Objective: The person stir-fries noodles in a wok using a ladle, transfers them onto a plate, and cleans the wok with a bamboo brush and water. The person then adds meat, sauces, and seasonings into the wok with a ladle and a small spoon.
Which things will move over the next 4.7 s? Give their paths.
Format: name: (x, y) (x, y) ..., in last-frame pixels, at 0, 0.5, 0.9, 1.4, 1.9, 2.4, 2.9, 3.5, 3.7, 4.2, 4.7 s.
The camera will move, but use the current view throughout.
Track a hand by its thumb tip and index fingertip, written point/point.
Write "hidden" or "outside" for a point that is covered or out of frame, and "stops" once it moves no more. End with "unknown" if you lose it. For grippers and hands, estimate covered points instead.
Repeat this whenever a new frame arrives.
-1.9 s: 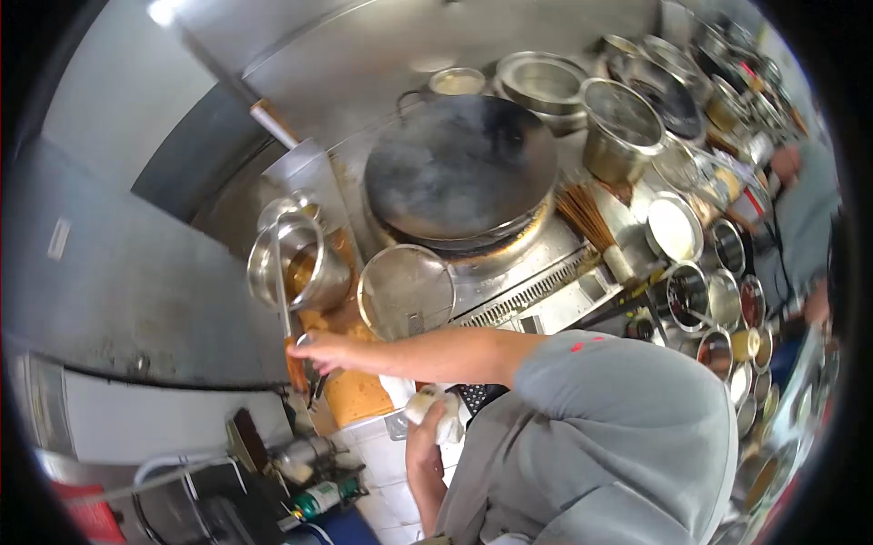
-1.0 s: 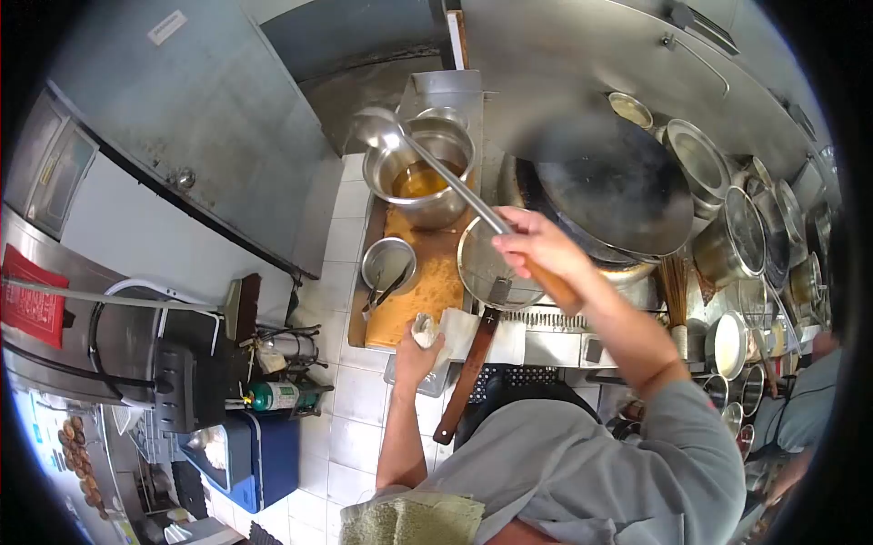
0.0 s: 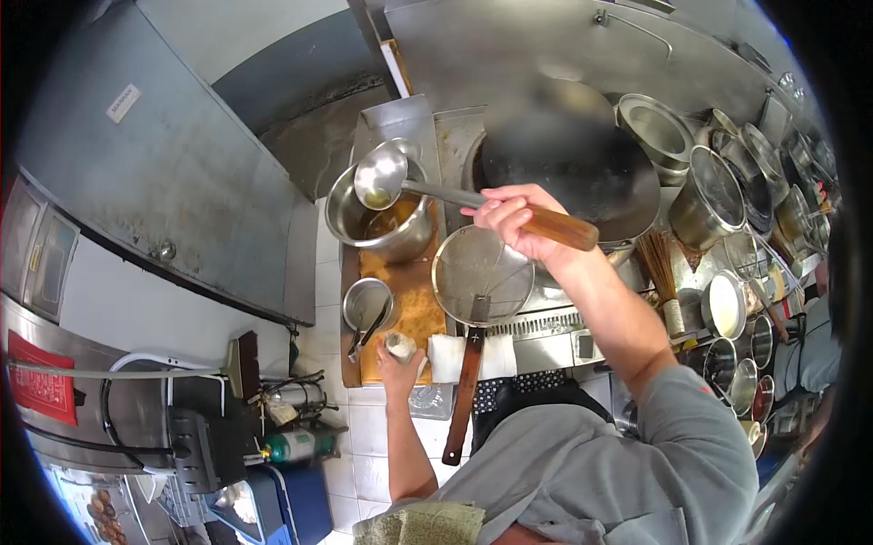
steel ladle with wooden handle: (457, 198) (651, 183) (677, 216) (656, 191) (637, 221) (641, 236) stops
handful of chopped onion: hidden hidden hidden hidden hidden hidden (750, 488) (742, 483) (740, 481) (734, 478) (759, 481)
left hand: (422, 353)/(378, 341) (428, 356)/(391, 346) (627, 253)/(619, 244) (643, 265)/(636, 252) (650, 383)/(645, 379) (628, 384)/(633, 345) (614, 376)/(620, 353) (585, 430)/(582, 421) (584, 430)/(578, 424) (603, 423)/(596, 423) (587, 421)/(585, 418)
right hand: (492, 189)/(475, 205) (662, 230)/(660, 227) (692, 269)/(680, 246) (681, 249)/(667, 231) (651, 270)/(649, 248) (732, 400)/(748, 377) unknown

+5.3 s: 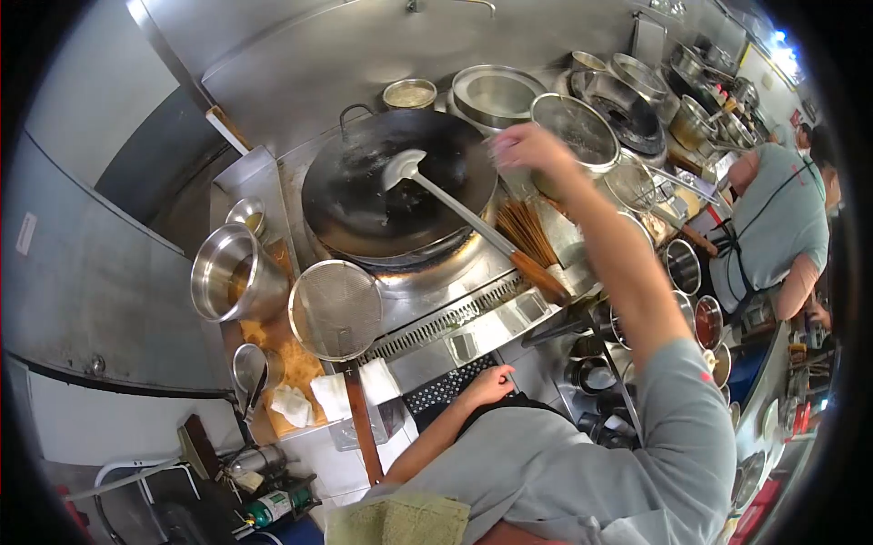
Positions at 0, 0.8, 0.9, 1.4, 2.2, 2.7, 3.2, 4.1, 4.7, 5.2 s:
steel ladle with wooden handle: (467, 215) (467, 215) (467, 215) (467, 215) (467, 215) (467, 215) (475, 222) (659, 306) (686, 464) (681, 464)
small steel bowl: hidden hidden hidden hidden hidden (603, 408) (365, 184) (644, 330) outside outside
handful of chopped onion: (496, 154) (414, 194) (414, 194) (414, 194) (414, 194) (414, 194) (414, 194) hidden hidden hidden
left hand: (510, 385)/(512, 371) (520, 407)/(525, 394) (521, 415)/(527, 404) (597, 494)/(603, 487) (603, 520)/(609, 514) (539, 413)/(551, 390) (351, 192)/(335, 172) (585, 319)/(593, 293) outside/(631, 539) (566, 447)/(571, 436)
right hand: (512, 154)/(502, 143) (591, 212)/(587, 186) (678, 319)/(677, 295) outside unknown

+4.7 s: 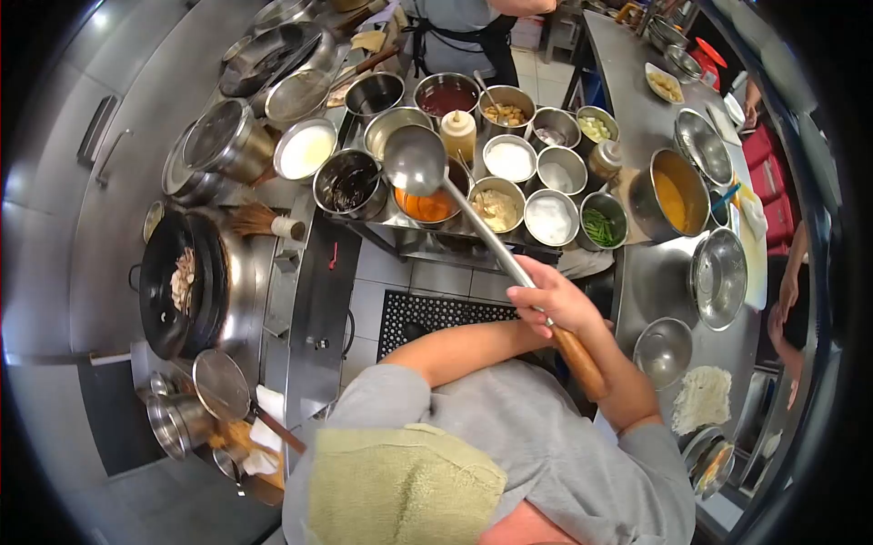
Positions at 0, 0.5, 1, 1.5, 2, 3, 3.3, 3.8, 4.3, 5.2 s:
steel ladle with wooden handle: (486, 234) (490, 238) (393, 225) (175, 255) (174, 170) (154, 201) (163, 229) (178, 171) (168, 158) (175, 239)
left hand: (602, 347)/(609, 329) (396, 326)/(398, 312) (319, 308)/(320, 290) (273, 340)/(274, 327) (234, 371)/(226, 364) (219, 369)/(223, 354) (226, 361)/(223, 347) (233, 358)/(222, 351) (239, 350)/(230, 343) (179, 295)/(186, 301)
right hand: (509, 295)/(496, 263) (510, 279)/(505, 264) (461, 288)/(446, 265) (190, 286)/(190, 261) (175, 188)/(178, 181) (147, 193)/(147, 208) (171, 239)/(172, 230) (175, 188)/(178, 184) (156, 157)/(161, 156) (177, 262)/(177, 252)

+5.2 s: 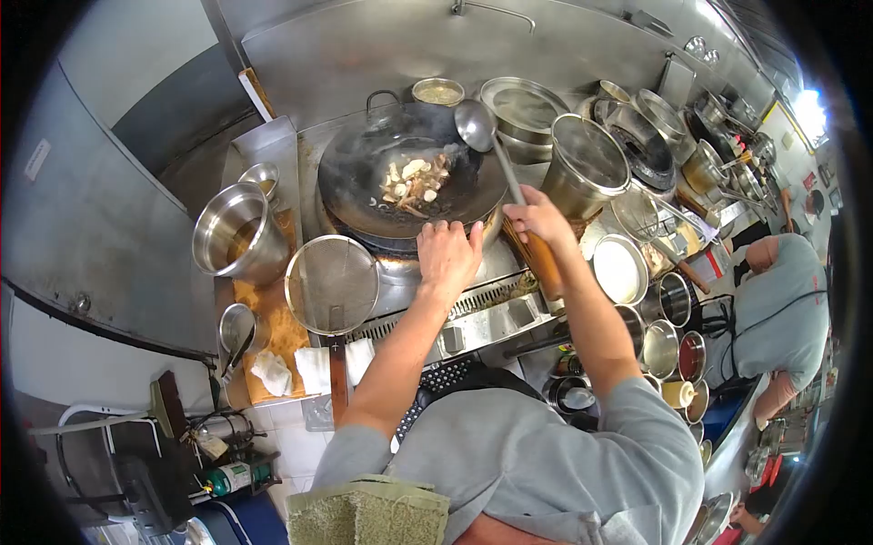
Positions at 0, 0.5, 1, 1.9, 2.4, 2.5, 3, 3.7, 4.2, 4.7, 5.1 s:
steel ladle with wooden handle: (510, 180) (476, 201) (502, 212) (589, 289) (696, 368) (694, 366) (703, 363) (709, 363) (707, 358) (695, 360) (698, 363)
large black wok: (412, 170) (411, 164) (424, 180) (418, 175) (432, 168) stops
long steel sauce spoon: hidden hidden hidden (632, 358) (632, 358) (632, 358) (632, 358) (616, 342) (600, 332) (602, 324) (607, 326)
left hand: (469, 230)/(457, 236) (469, 226)/(459, 238) (477, 241)/(461, 256) (470, 229)/(451, 238) (468, 225)/(448, 229) (476, 228)/(458, 224) (647, 369)/(654, 352) (629, 343)/(624, 341) (612, 335)/(605, 331) (609, 324)/(599, 326) (616, 327)/(605, 329)
right hand: (505, 209)/(505, 195) (500, 242)/(485, 206) (518, 262)/(516, 222) (590, 337)/(579, 310) (686, 391)/(687, 377) (685, 387)/(687, 375) (701, 378)/(698, 379) (706, 389)/(703, 377) (710, 387)/(706, 382) (700, 395)/(695, 382) (702, 397)/(697, 389)

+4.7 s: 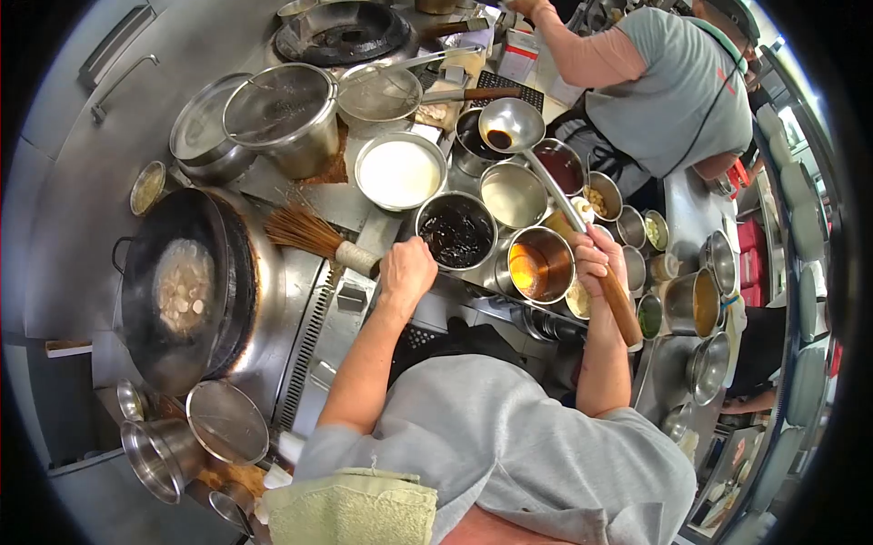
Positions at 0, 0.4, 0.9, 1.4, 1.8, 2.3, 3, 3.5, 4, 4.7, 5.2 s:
steel ladle with wooden handle: (555, 195) (563, 191) (583, 177) (576, 176) (582, 184) (581, 230) (578, 257) (575, 262) (580, 258) (479, 219) (190, 294)
long steel sauce spoon: (424, 243) (432, 238) (444, 245) (431, 244) (424, 244) (446, 250) (428, 225) (430, 218) (439, 215) (463, 274) hidden
left hand: (425, 245)/(419, 253) (435, 239)/(428, 248) (449, 245)/(442, 252) (431, 243)/(426, 251) (424, 241)/(420, 249) (431, 255)/(432, 269) (413, 265)/(411, 270) (416, 260)/(413, 257) (423, 262)/(419, 260) (465, 291)/(439, 278) (351, 440)/(334, 421)
right hand: (594, 224)/(574, 218) (598, 219)/(585, 216) (603, 201)/(588, 193) (598, 203)/(584, 194) (615, 209)/(604, 207) (630, 261)/(604, 251) (608, 277)/(585, 271) (603, 283)/(577, 273) (608, 280)/(584, 270) (548, 245)/(514, 234) (223, 314)/(215, 293)

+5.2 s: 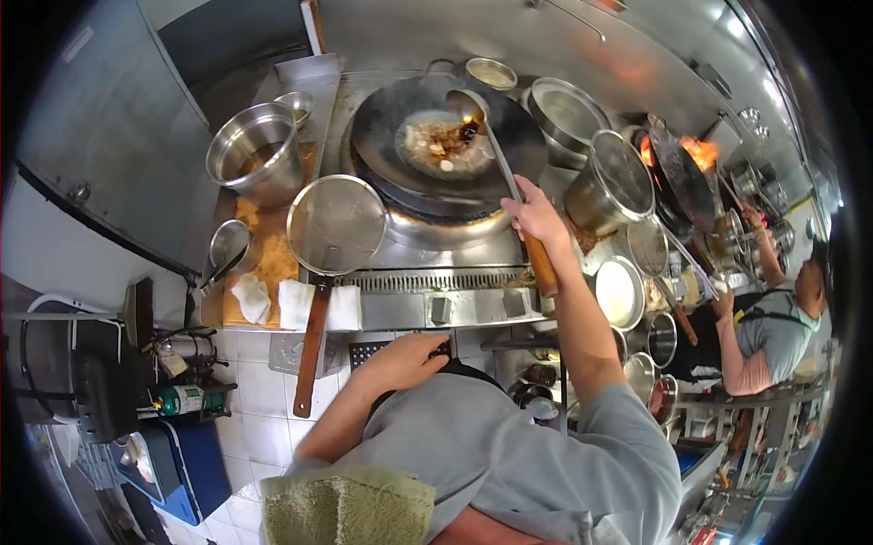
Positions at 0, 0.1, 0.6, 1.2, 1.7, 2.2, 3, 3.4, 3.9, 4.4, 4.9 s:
steel ladle with wooden handle: (503, 166) (491, 163) (504, 172) (520, 158) (530, 171) (527, 199) (546, 271) (482, 391) (503, 467) (511, 489) (512, 491)
large black wok: (447, 140) (447, 140) (447, 140) (451, 143) (457, 141) (460, 139) (500, 178) stops
small steel seasoning spoon: hidden hidden hidden hidden hidden hidden (592, 463) (592, 463) (590, 494) (594, 483) (589, 473)
left hand: (447, 362)/(447, 339) (433, 352)/(433, 331) (473, 222)/(475, 209) (494, 207)/(482, 217) (487, 209)/(474, 218) (491, 203)/(476, 212) (549, 266)/(548, 286) (443, 411)/(457, 420) (478, 489)/(475, 485) (491, 507)/(488, 502) (490, 509)/(490, 505)
right hand: (505, 204)/(507, 188) (497, 199)/(499, 182) (525, 205)/(513, 185) (523, 198)/(520, 189) (527, 208)/(525, 190) (523, 264)/(541, 226) (567, 377)/(558, 363) (619, 460)/(622, 455) (604, 508)/(604, 504) (601, 499)/(600, 494) (604, 501)/(600, 494)

